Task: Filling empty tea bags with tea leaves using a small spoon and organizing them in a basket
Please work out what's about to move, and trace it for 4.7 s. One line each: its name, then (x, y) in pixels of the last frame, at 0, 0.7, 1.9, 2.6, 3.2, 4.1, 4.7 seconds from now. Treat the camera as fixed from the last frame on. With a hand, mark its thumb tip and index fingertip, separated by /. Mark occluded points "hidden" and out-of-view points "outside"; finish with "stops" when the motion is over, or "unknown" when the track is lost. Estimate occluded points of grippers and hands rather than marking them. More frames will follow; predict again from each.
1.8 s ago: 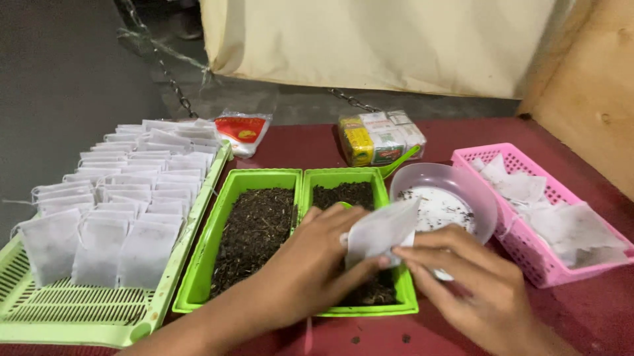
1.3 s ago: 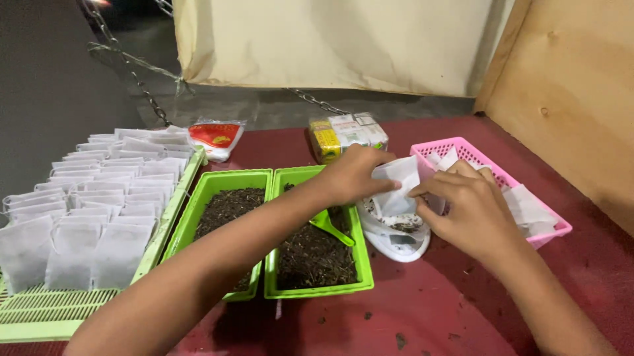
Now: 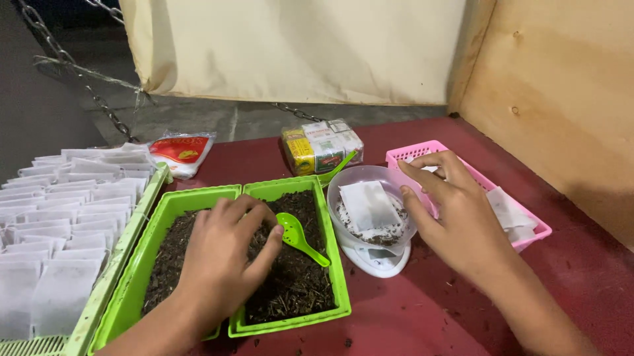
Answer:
left hand: (280, 232)/(272, 228) (282, 239)/(280, 229) (300, 261)/(305, 242) (299, 264)/(313, 253) stops
right hand: (406, 192)/(395, 164) (366, 225)/(358, 200) (328, 263)/(301, 251) (327, 274)/(315, 259) (329, 273)/(319, 264) (328, 270)/(320, 263) (323, 275)/(319, 267)

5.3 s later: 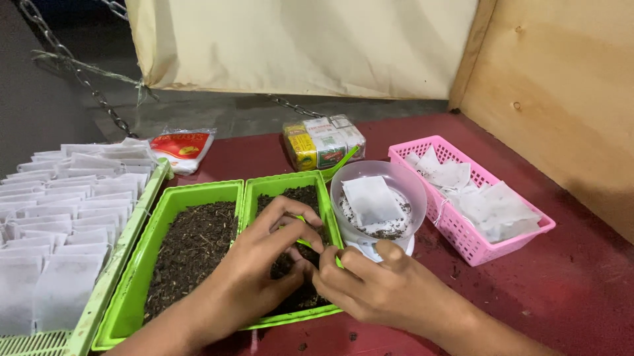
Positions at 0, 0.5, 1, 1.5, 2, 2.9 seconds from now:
left hand: (299, 259)/(321, 253) (306, 268)/(323, 253) (303, 275)/(321, 260) (298, 274)/(322, 251) (291, 268)/(316, 249) (312, 262)/(306, 261)
right hand: (330, 269)/(328, 271) (332, 273)/(333, 281) (339, 278)/(333, 283) (339, 276)/(331, 282) (340, 271)/(317, 271) (344, 264)/(326, 265)

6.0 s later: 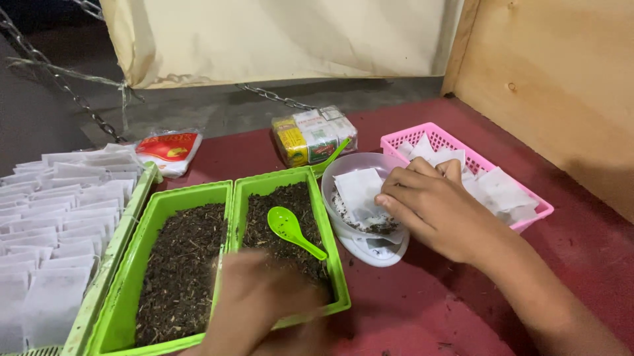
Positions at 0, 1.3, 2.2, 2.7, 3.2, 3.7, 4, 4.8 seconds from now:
filled white tea bag: (362, 194) (281, 227) outside outside outside outside outside outside
left hand: (357, 337)/(341, 297) (260, 241)/(206, 157) outside outside outside outside outside (79, 239)/(71, 230)
right hand: (379, 204)/(384, 214) (307, 237)/(285, 244) outside outside outside outside outside (426, 172)/(420, 165)

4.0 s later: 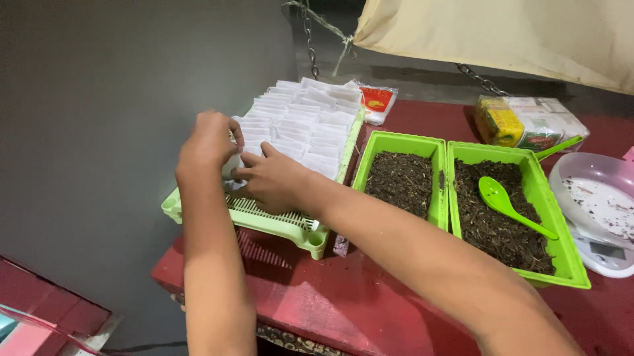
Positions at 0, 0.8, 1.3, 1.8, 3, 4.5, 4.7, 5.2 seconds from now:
empty white tea bag: hidden hidden hidden outside (557, 192) (552, 200) (547, 192) (560, 214)
left hand: (236, 153)/(240, 150) (384, 136)/(380, 128) outside outside (559, 202)/(557, 199) (536, 224)/(567, 162) (543, 212)/(558, 160) (554, 233)/(573, 188)
right hand: (255, 196)/(242, 196) outside outside outside outside/(616, 205) (620, 233)/(611, 219) (590, 242)/(579, 235) (632, 250)/(601, 231)

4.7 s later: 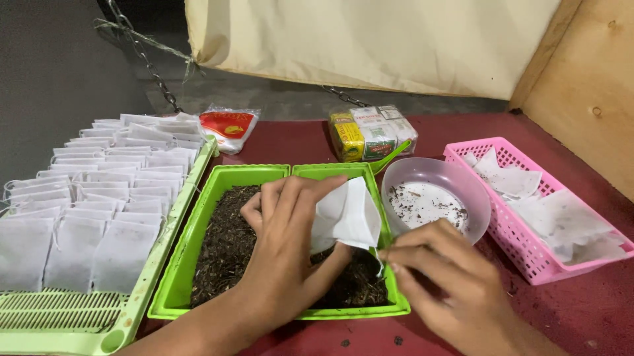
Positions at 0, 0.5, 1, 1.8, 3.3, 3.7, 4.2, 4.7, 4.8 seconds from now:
empty white tea bag: (347, 218) (361, 239) (366, 245) (359, 252) (347, 241) (343, 239) (317, 211) (331, 231) (331, 231)
small green plastic spoon: (374, 252) (374, 252) (374, 252) (374, 252) (374, 252) (374, 252) (355, 226) (358, 217) (359, 217)
left hand: (347, 240)/(345, 183) (361, 260)/(363, 211) (363, 269)/(393, 217) (363, 281)/(391, 212) (355, 256)/(356, 227) (356, 256)/(356, 219) (329, 229)/(336, 187) (343, 247)/(342, 213) (345, 250)/(345, 206)
right hand: (391, 263)/(381, 257) (421, 265)/(398, 248) (391, 277)/(383, 250) (385, 274)/(381, 263) (395, 256)/(388, 243) (381, 265)/(387, 251) (390, 243)/(386, 240) (398, 243)/(391, 250) (395, 239)/(392, 247)

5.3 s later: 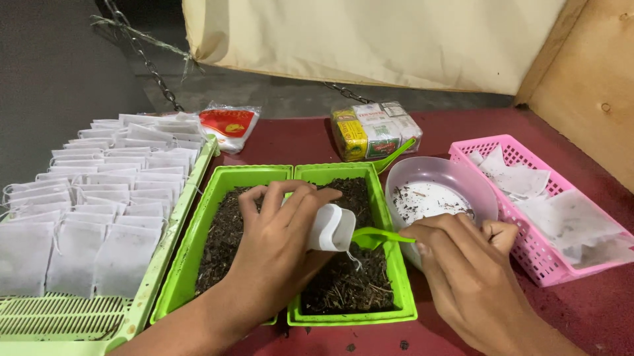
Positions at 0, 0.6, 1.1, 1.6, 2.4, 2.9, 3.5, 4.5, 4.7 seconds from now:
empty white tea bag: (328, 226) (328, 227) (323, 222) (322, 220) (323, 221) (316, 216) (318, 217) (323, 224) (325, 231)
small green plastic spoon: (378, 236) (380, 251) (385, 235) (376, 228) (373, 256) (388, 230) (389, 228) (391, 227) (388, 234)
left hand: (344, 245)/(338, 197) (338, 238)/(339, 199) (329, 238)/(333, 194) (325, 236)/(330, 190) (328, 237)/(329, 192) (315, 228)/(323, 186) (323, 232)/(325, 185) (327, 249)/(330, 196) (331, 258)/(335, 204)
right hand: (427, 243)/(399, 238) (415, 250)/(394, 247) (426, 234)/(409, 233) (412, 254)/(395, 236) (410, 254)/(392, 253) (431, 230)/(414, 226) (443, 222)/(425, 224) (456, 219)/(435, 219) (454, 225)/(430, 224)

